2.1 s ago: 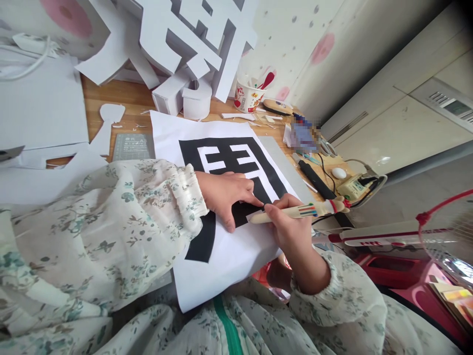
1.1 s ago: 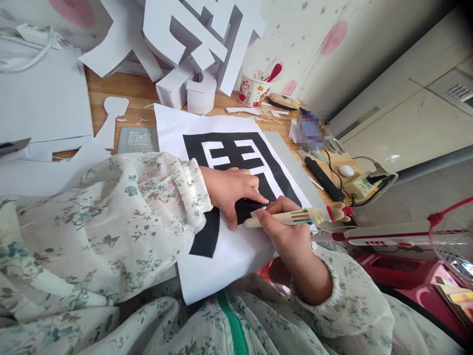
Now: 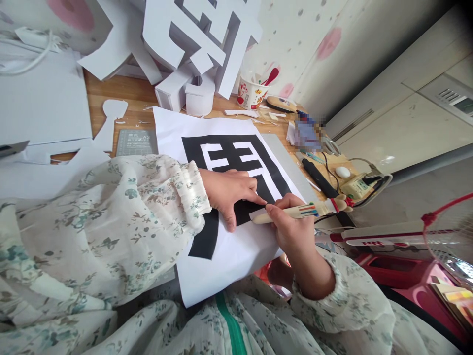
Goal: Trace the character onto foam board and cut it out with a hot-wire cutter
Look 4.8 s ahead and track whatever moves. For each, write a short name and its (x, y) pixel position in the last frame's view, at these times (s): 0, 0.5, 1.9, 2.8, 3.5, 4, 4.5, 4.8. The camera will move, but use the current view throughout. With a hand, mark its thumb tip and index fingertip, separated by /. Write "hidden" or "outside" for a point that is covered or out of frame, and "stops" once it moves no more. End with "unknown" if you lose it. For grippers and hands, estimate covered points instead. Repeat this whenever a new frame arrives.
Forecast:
cream multicolor pen: (299, 211) (287, 217) (288, 218) (297, 213) (322, 202) (319, 191) (315, 192) (305, 183)
left hand: (233, 234)/(265, 205) (234, 234)/(264, 210) (233, 235)/(264, 208) (232, 233)/(264, 205) (232, 234)/(265, 203) (236, 234)/(260, 203) (230, 233)/(243, 210) (234, 244)/(244, 210)
right hand: (267, 204)/(277, 218) (255, 211)/(268, 224) (255, 212)/(266, 226) (266, 205)/(276, 218) (322, 182)/(309, 205) (308, 171)/(296, 174) (300, 173)/(289, 176) (280, 171)/(273, 171)

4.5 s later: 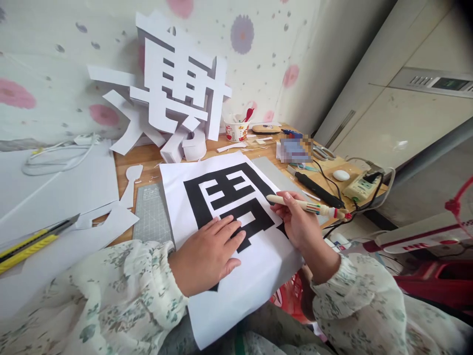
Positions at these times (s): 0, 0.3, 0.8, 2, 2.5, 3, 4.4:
cream multicolor pen: (305, 206) (289, 201) (269, 205) stops
left hand: (237, 261)/(245, 236) (242, 272)/(245, 235) (243, 278)/(241, 237) stops
right hand: (284, 192)/(279, 195) (264, 195)/(261, 195) (243, 210)/(253, 215) (243, 212)/(254, 217) (242, 211)/(253, 217) (243, 211)/(255, 218) (244, 213)/(256, 220)

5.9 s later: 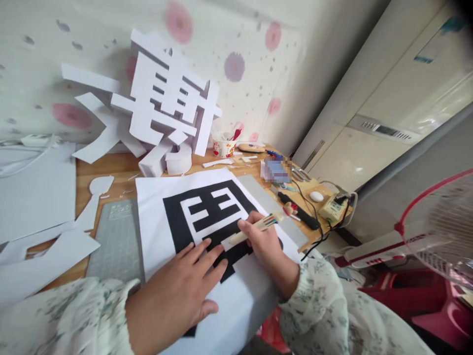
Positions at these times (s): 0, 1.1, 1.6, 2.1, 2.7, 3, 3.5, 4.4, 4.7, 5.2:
cream multicolor pen: (257, 227) (262, 236) (265, 236) (271, 232) (272, 227) (272, 226) (275, 223) (268, 222) stops
right hand: (237, 225)/(247, 235) (236, 238)/(248, 248) (238, 236)/(250, 248) (246, 231)/(256, 242) (251, 227)/(260, 236) (252, 227)/(260, 235) (251, 222)/(262, 230) (244, 220)/(256, 229) (245, 223)/(256, 231) (247, 225)/(258, 234)

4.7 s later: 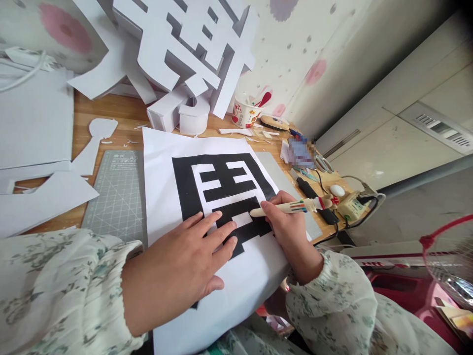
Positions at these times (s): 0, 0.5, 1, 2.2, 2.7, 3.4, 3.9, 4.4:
cream multicolor pen: (290, 207) (292, 207) (301, 203) (278, 209) (284, 207) (286, 203) (284, 203) (319, 213)
right hand: (261, 201)/(272, 212) (263, 204)/(274, 215) (269, 195)/(279, 208) (248, 203)/(261, 215) (256, 200)/(266, 212) (261, 196)/(272, 208) (262, 196)/(272, 207) (296, 192)/(294, 193)

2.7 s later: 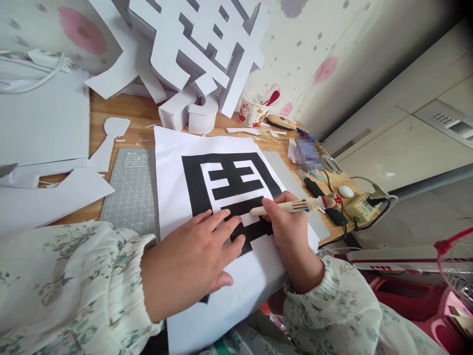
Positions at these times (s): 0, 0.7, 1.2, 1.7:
cream multicolor pen: (293, 206) (294, 202) (292, 202) (328, 213)
right hand: (263, 198)/(274, 211) (269, 195)/(280, 207) (269, 195)/(280, 206) (306, 191)/(303, 192)

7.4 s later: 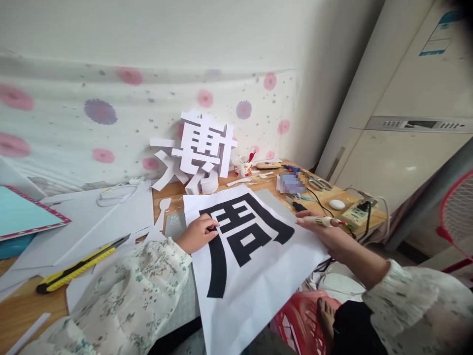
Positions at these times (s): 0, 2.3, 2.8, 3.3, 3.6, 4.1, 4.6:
cream multicolor pen: (321, 221) hidden hidden (251, 183) (255, 186) stops
paper sheet with black printed character: (242, 231) hidden (108, 210) stops

